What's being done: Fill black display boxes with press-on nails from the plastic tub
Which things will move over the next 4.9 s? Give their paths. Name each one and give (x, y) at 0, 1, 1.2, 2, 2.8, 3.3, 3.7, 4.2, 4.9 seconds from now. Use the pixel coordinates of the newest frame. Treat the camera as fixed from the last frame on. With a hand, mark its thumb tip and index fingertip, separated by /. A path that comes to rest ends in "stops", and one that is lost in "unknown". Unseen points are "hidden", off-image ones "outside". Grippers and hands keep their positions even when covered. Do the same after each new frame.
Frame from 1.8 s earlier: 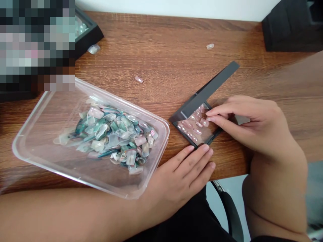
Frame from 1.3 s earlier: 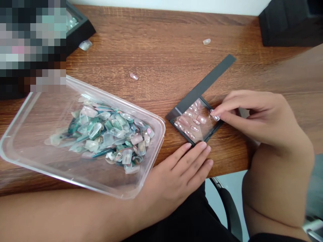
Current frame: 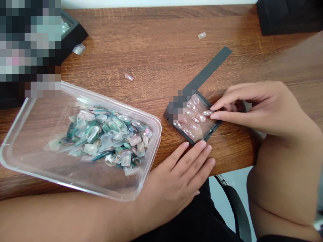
black display box with pink nails: (194, 117) (197, 120) (196, 120) (200, 122) (196, 127) (196, 129) (191, 131) (190, 163) (208, 222)
left hand: (199, 190)/(214, 160) (195, 183)/(214, 162) (194, 183)/(213, 162) (193, 183)/(213, 163) (190, 178)/(210, 156) (190, 178)/(212, 157) (192, 178)/(207, 154) (193, 185)/(209, 175) (204, 241)/(206, 221)
right hand: (213, 118)/(213, 113) (226, 91)/(227, 84) unknown

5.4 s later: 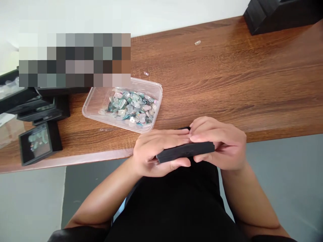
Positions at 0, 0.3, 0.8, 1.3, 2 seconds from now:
black display box with pink nails: (185, 149) (186, 147) (188, 144) (196, 143) (195, 151)
left hand: (194, 169)/(192, 145) (194, 165)/(191, 140) (185, 145)/(194, 129) (194, 163)/(188, 142) (196, 175)/(181, 152)
right hand: (191, 161)/(192, 143) (193, 158)/(194, 138) (196, 161)/(196, 134) (206, 152)/(204, 136) (209, 165)/(198, 149)

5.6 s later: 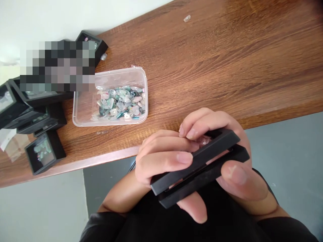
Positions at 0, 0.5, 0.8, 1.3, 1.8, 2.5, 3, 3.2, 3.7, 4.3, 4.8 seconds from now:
black display box with pink nails: hidden hidden hidden (143, 217) outside (21, 172) (24, 167) (16, 167) outside outside outside

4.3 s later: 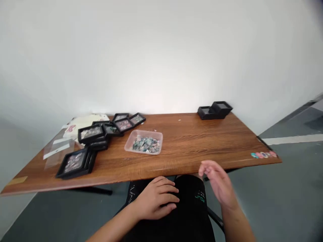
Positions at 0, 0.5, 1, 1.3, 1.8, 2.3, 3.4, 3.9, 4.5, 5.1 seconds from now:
empty black display box: (205, 110) (205, 110) (203, 107) (201, 109) (197, 109) (198, 116) (193, 123) (194, 124) (194, 125) (198, 121)
left hand: (176, 208)/(179, 203) (203, 178)/(212, 164) (203, 163)/(207, 159) (198, 162)/(204, 161) (197, 164)/(203, 162) (198, 163)/(203, 162) (197, 167)/(202, 164) (201, 172)/(209, 165) (205, 174)/(210, 167) (206, 173)/(210, 161)
right hand: (211, 171)/(203, 164) (226, 126)/(225, 125) (196, 114)/(198, 110) (196, 115)/(197, 111) (195, 115)/(197, 111) (194, 116)/(196, 111) (185, 127)/(185, 125) (187, 128)/(188, 126) (188, 128)/(188, 125) (188, 129)/(190, 129)

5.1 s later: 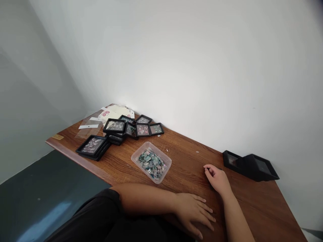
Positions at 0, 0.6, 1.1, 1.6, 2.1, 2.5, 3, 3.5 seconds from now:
empty black display box: (222, 168) (241, 175) (250, 168) (255, 163) (232, 155) (233, 155) (234, 152) (230, 155)
left hand: outside/(215, 229) (218, 211)/(220, 186) (267, 201)/(255, 187) (246, 177)/(248, 177) (227, 169)/(227, 167) (231, 171)/(229, 163) (234, 168)/(234, 155) (226, 168)/(228, 161)
right hand: (204, 167)/(206, 167) (258, 163)/(258, 164) (259, 160)/(263, 149) (254, 174)/(273, 150) (233, 167)/(240, 147) (240, 169)/(245, 147) (234, 167)/(257, 142) (221, 168)/(241, 145)

